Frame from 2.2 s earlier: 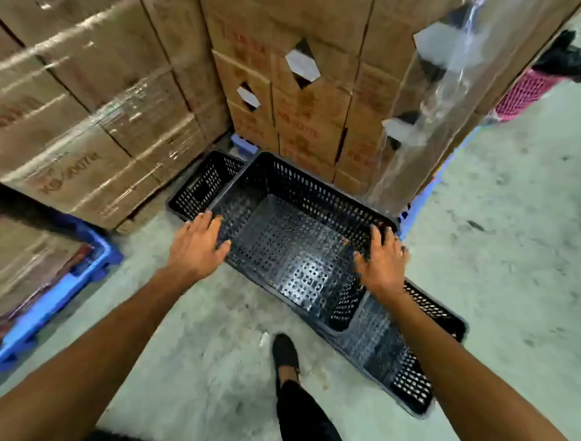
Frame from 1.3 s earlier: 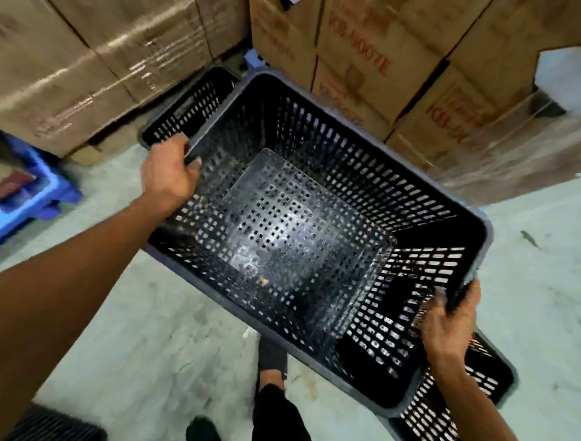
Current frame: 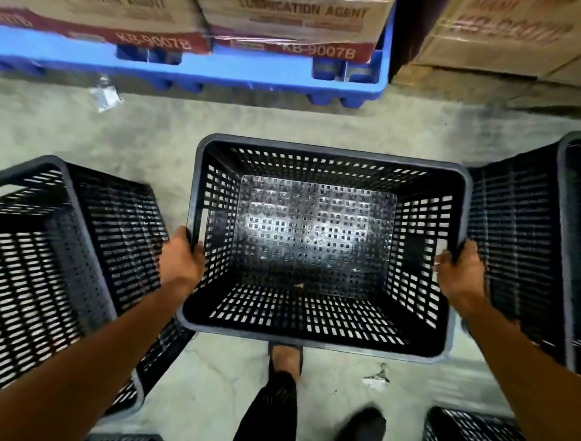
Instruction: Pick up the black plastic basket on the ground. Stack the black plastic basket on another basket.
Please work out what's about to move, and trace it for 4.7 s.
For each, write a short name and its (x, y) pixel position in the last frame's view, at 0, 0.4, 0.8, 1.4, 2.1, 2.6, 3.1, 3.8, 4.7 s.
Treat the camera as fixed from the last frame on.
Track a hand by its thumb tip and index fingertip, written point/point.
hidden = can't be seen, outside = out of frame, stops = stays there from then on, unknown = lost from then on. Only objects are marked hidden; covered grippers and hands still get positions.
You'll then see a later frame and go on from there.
black plastic basket: (322, 244) (334, 240) (345, 215) stops
black plastic basket: (77, 282) (77, 282) (77, 282) (86, 296) (104, 285) (17, 256) outside (340, 238) (327, 259)
left hand: (199, 242)/(192, 244) (218, 272)/(196, 251) (79, 436)/(59, 429) (39, 428)/(50, 437) (63, 437)/(53, 435) outside unknown
right hand: (448, 257)/(448, 253) (392, 284)/(412, 247) (214, 329)/(209, 271) outside outside outside unknown

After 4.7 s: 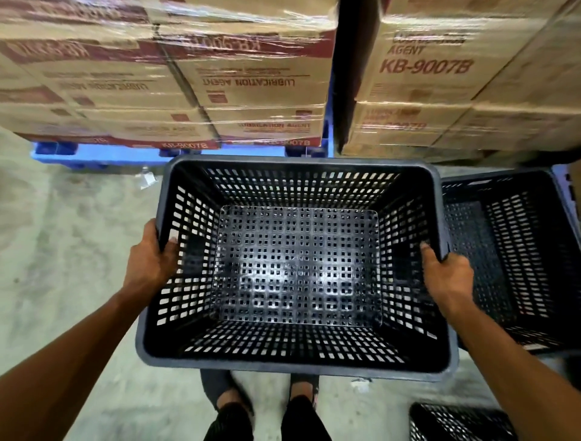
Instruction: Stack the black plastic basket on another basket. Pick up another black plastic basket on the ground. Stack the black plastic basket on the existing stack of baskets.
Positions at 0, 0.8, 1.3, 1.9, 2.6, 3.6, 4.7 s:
black plastic basket: (298, 266) (297, 263) (296, 268) (258, 176) (258, 176) (258, 176) hidden
black plastic basket: (463, 424) (463, 424) (463, 424) (463, 424) outside outside hidden
left hand: (173, 237)/(164, 233) (171, 254)/(163, 255) (169, 250)/(160, 242) outside/(343, 439) outside outside unknown
right hand: (426, 244)/(436, 273) (430, 239)/(441, 258) (429, 242)/(442, 256) outside outside outside unknown

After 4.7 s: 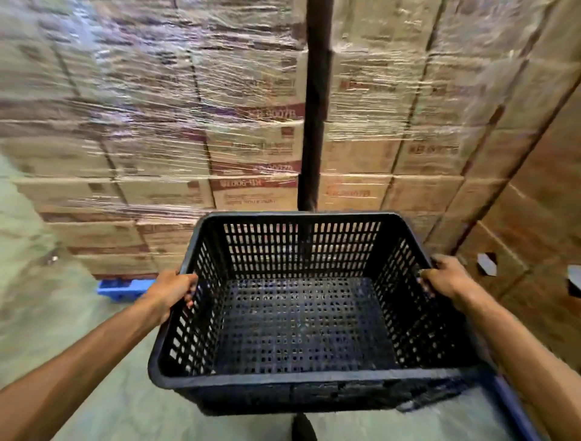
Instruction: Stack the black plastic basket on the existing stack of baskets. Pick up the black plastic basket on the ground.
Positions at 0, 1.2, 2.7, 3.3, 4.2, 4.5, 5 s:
black plastic basket: (309, 309) (292, 314) (293, 318) (292, 333) (297, 283) stops
left hand: (195, 278)/(193, 283) (205, 266)/(210, 269) (214, 294)/(197, 268) (220, 263)/(205, 233) (199, 333)/(174, 324) outside unknown
right hand: (425, 271)/(420, 270) (374, 255)/(374, 256) (367, 277)/(377, 249) (361, 254)/(365, 224) (303, 276)/(305, 254) outside/(128, 405) outside

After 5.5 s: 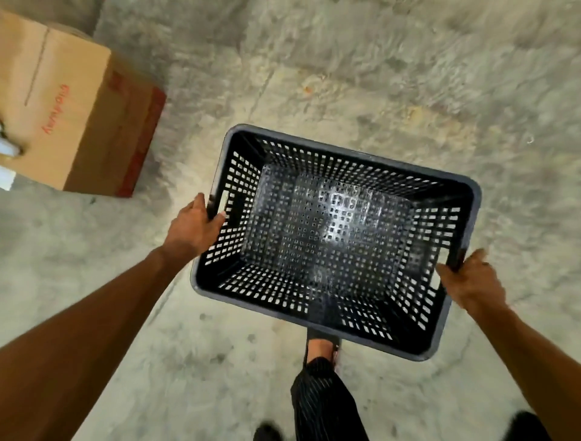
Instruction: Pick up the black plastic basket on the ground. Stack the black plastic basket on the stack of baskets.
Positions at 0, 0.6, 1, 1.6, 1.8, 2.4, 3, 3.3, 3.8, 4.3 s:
black plastic basket: (334, 238) (331, 242) (342, 274) hidden hidden hidden hidden hidden hidden hidden
left hand: (222, 213)/(203, 204) (204, 204)/(197, 213) outside unknown
right hand: (438, 262)/(472, 260) (462, 264)/(465, 259) unknown

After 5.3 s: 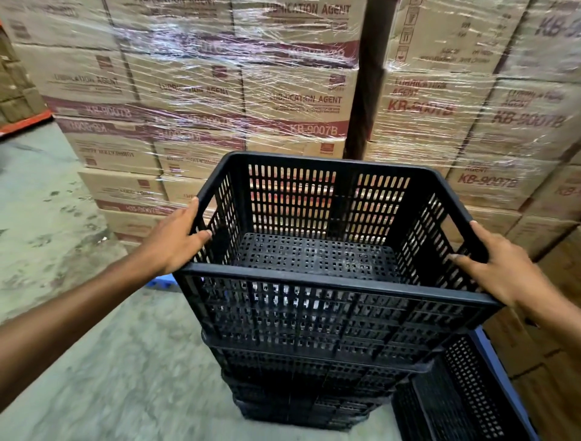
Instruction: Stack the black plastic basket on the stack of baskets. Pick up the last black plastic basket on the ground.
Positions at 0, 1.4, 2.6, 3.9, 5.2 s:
black plastic basket: (454, 396) (454, 396) (454, 396) (473, 418) outside
left hand: (210, 229)/(195, 194) (253, 180)/(241, 151) outside/(563, 317) (413, 378)/(404, 361) outside
right hand: (450, 255)/(467, 217) (413, 185)/(429, 164) outside outside outside

